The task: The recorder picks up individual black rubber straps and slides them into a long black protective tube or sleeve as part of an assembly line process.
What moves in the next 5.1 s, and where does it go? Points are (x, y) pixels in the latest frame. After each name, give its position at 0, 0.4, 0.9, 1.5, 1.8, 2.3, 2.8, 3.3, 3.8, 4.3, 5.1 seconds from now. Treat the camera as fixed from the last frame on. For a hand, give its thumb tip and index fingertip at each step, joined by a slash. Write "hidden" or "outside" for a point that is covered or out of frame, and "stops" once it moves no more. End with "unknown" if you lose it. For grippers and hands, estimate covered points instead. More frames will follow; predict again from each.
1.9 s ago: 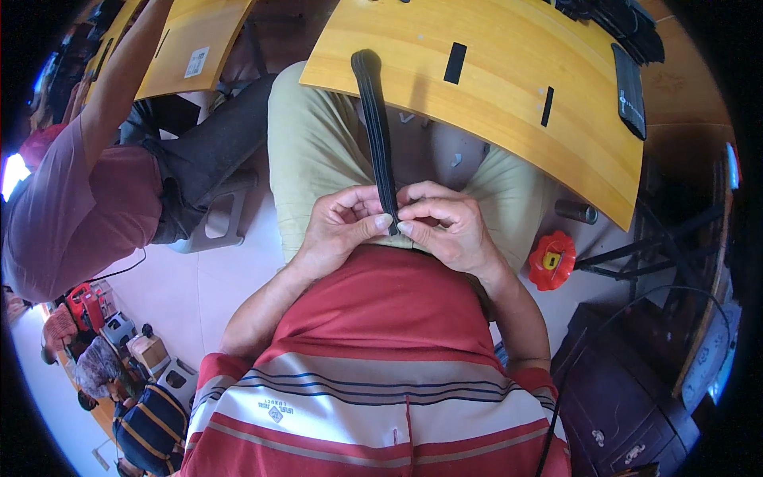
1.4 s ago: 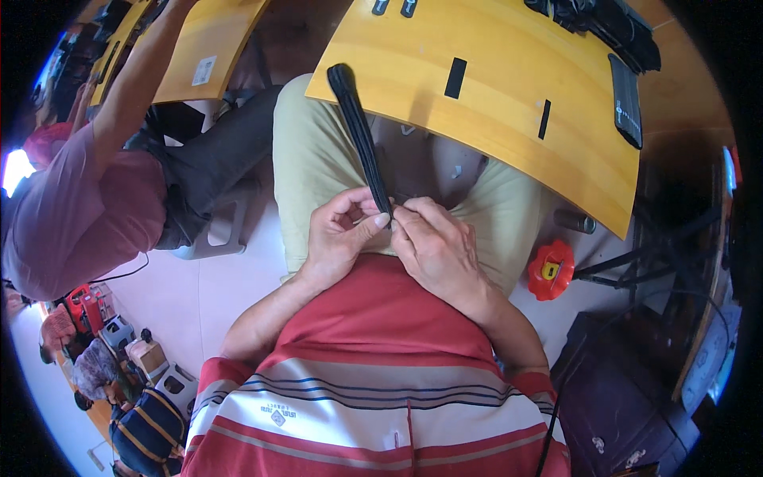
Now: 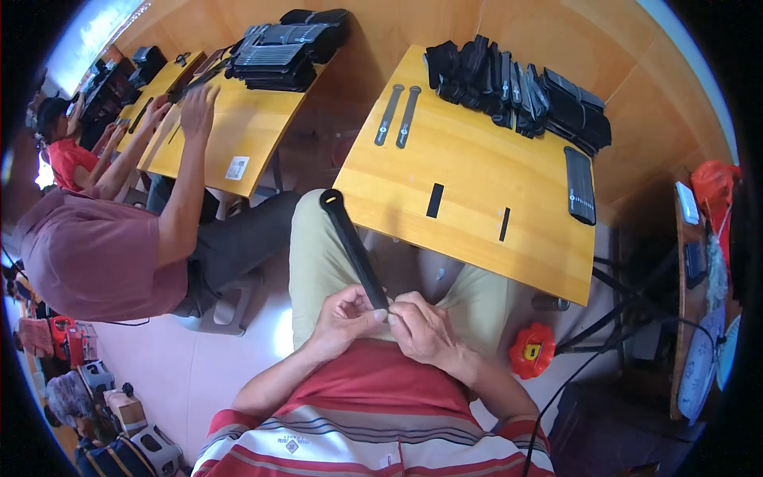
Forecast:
bundle of black straps: (355, 250) (371, 260) (368, 274) (374, 267) (390, 268) (319, 273) (325, 271) (324, 270) (325, 268) (326, 269) (330, 263)
black strap with white logo: hidden hidden hidden hidden hidden (629, 161) (509, 160) (462, 129) (435, 128) (432, 128) (428, 127)
left hand: (382, 315)/(384, 298) (386, 331)/(391, 313) (383, 343)/(385, 332) (368, 324)/(381, 308) (368, 327)/(378, 318) (320, 322)/(320, 316) (328, 321)/(328, 313) (329, 318)/(328, 310) (329, 316)/(330, 307) (331, 315)/(331, 306) (338, 308)/(337, 299)
right hand: (393, 317)/(396, 309) (400, 322)/(402, 316) (403, 307)/(410, 301) (380, 333)/(375, 323) (401, 310)/(394, 305) (614, 167)/(615, 170) (557, 160)/(558, 151) (473, 132)/(476, 126) (431, 156)/(429, 150) (420, 161)/(427, 146) (420, 161)/(426, 146)

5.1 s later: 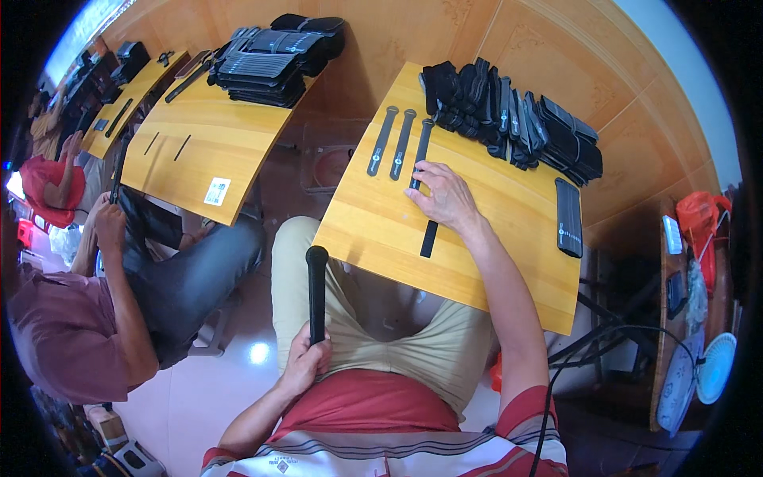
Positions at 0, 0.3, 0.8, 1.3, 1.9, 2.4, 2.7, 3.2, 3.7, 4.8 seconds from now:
bundle of black straps: (317, 298) (317, 291) (316, 278) (338, 284) (353, 283) (361, 281) (364, 282) (366, 284) (366, 285) (358, 290)
left hand: (327, 344)/(326, 335) (324, 330)/(335, 330) (349, 322)/(361, 305) (362, 335)/(366, 313) (366, 345)/(368, 320) stops
right hand: (412, 192)/(419, 175) (406, 226)/(413, 206) (359, 337)/(365, 315) (370, 343)/(372, 328) (379, 351)/(378, 343) (381, 351)/(379, 344) (380, 350)/(380, 345) (382, 352)/(381, 347) (382, 357)/(383, 349) (386, 356)/(383, 350)

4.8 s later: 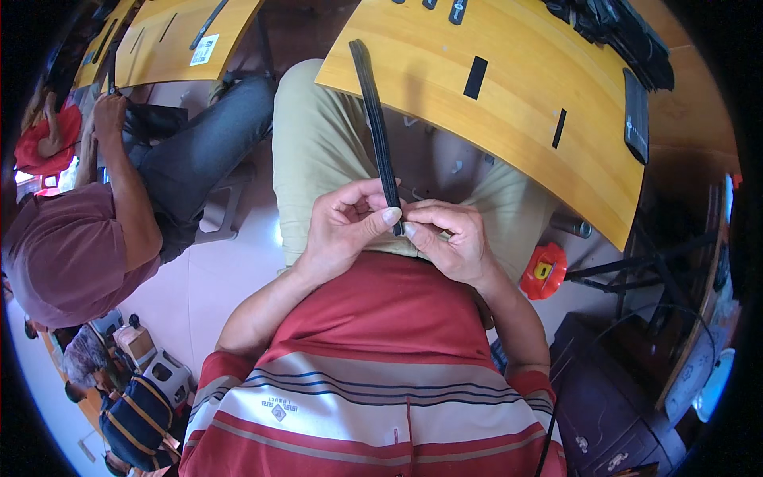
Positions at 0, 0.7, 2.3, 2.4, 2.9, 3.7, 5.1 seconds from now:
bundle of black straps: (379, 136) (389, 141) (372, 141) (371, 140) (374, 143) (372, 156) (321, 171)
black strap with white logo: hidden hidden hidden hidden hidden (398, 237) (632, 76)
left hand: (391, 213)/(396, 182) (395, 215)/(401, 186) (390, 216)/(396, 189) (389, 214)/(395, 188) (392, 220)/(397, 190) (386, 250)/(397, 224) (308, 240)/(314, 239)
right hand: (412, 228)/(408, 220) (408, 233)/(412, 224) (406, 236)/(406, 223) (406, 235)/(406, 221) (407, 231)/(411, 223) (415, 234)/(416, 230) (677, 134)/(677, 119)

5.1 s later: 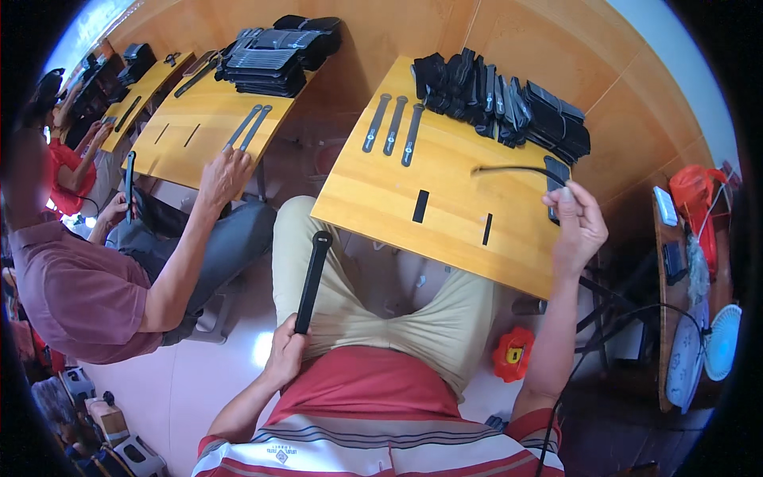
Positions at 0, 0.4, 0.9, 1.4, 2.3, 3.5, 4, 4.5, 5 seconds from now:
bundle of black straps: (311, 284) (314, 282) (321, 283) (321, 281) (326, 278) (326, 267) (315, 267) (326, 277) (345, 261)
black strap with white logo: (525, 169) (484, 161) (470, 141) (455, 153) (447, 157) (438, 150) (431, 151) stops
left hand: (302, 337)/(306, 336) (308, 335)/(312, 332) (312, 333)/(317, 330) (314, 329)/(318, 327) (317, 327)/(321, 325) (329, 310)/(343, 309) (358, 306)/(361, 288) (364, 321)/(369, 297) (365, 321)/(370, 301)
right hand: (566, 193)/(567, 181) (532, 170)/(541, 156) (507, 152)/(507, 138) (461, 181)/(455, 168) (447, 187)/(447, 173) (438, 179)/(438, 168) (371, 306)/(370, 287) (374, 322)/(372, 308) (377, 324)/(373, 316)

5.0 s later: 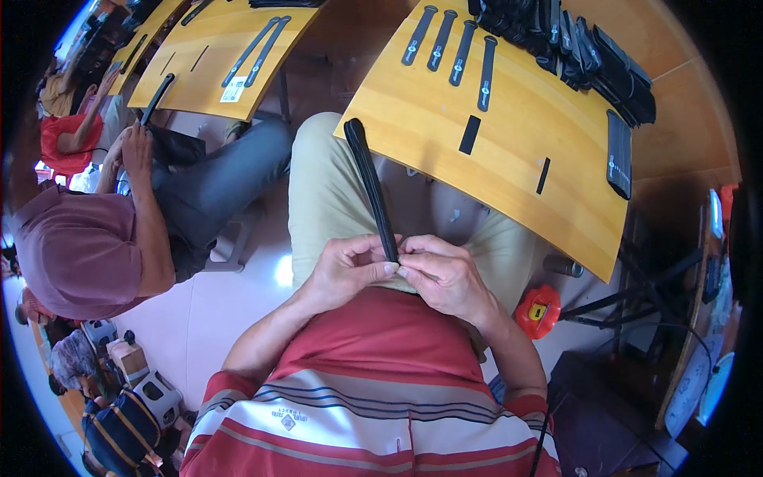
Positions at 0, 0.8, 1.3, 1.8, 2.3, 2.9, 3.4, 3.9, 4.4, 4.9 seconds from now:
bundle of black straps: (374, 191) (376, 192) (369, 198) (368, 201) (374, 211) (364, 217) (355, 229) (361, 222) (355, 240) (343, 233)
left hand: (392, 266)/(400, 241) (394, 270)/(399, 243) (393, 273)/(398, 247) (394, 275)/(398, 249) (395, 283)/(404, 260) (393, 292)/(400, 272) (390, 295)/(397, 280) (391, 285)/(399, 275) (389, 295)/(393, 290) (383, 294)/(391, 280)
right hand: (405, 270)/(401, 260) (410, 275)/(410, 266) (409, 281)/(407, 267) (408, 284)/(409, 273) (408, 285)/(413, 284) (402, 291)/(411, 291) (403, 287)/(402, 278) (397, 281)/(400, 273) (401, 289)/(408, 285) (395, 292)/(400, 292)

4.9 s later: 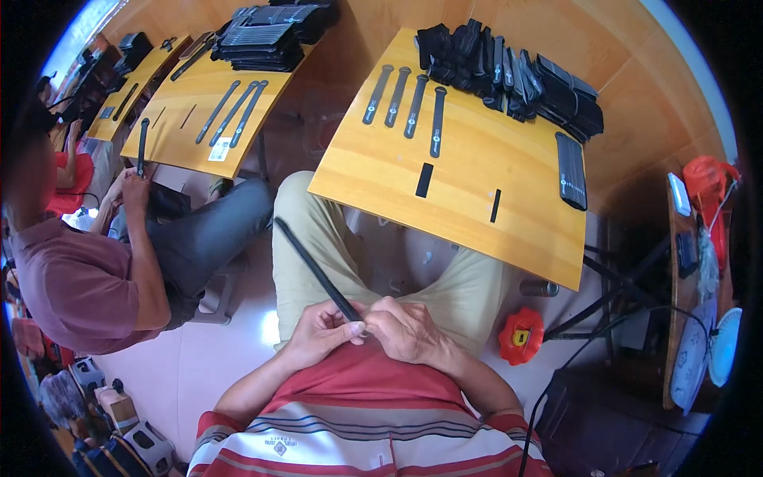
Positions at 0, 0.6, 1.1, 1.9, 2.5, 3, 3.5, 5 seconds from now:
bundle of black straps: (320, 274) (323, 266) (343, 267) (362, 258) (328, 279) (328, 269) (324, 267) (321, 263)
black strap with white logo: hidden hidden hidden hidden (587, 106) (500, 155) (493, 153) (471, 131)
left hand: (359, 326)/(366, 314) (358, 322)/(364, 317) (365, 337)/(370, 328) (353, 326)/(363, 329) (313, 328)/(319, 335) (320, 323)/(325, 328) (320, 321)/(326, 325) (320, 317)/(326, 320)
right hand: (370, 323)/(374, 322) (366, 324)/(370, 322) (378, 325)/(383, 319) (364, 325)/(362, 317) (617, 180)/(615, 165) (549, 192)/(554, 182) (532, 161)/(535, 146) (471, 167)/(471, 159)

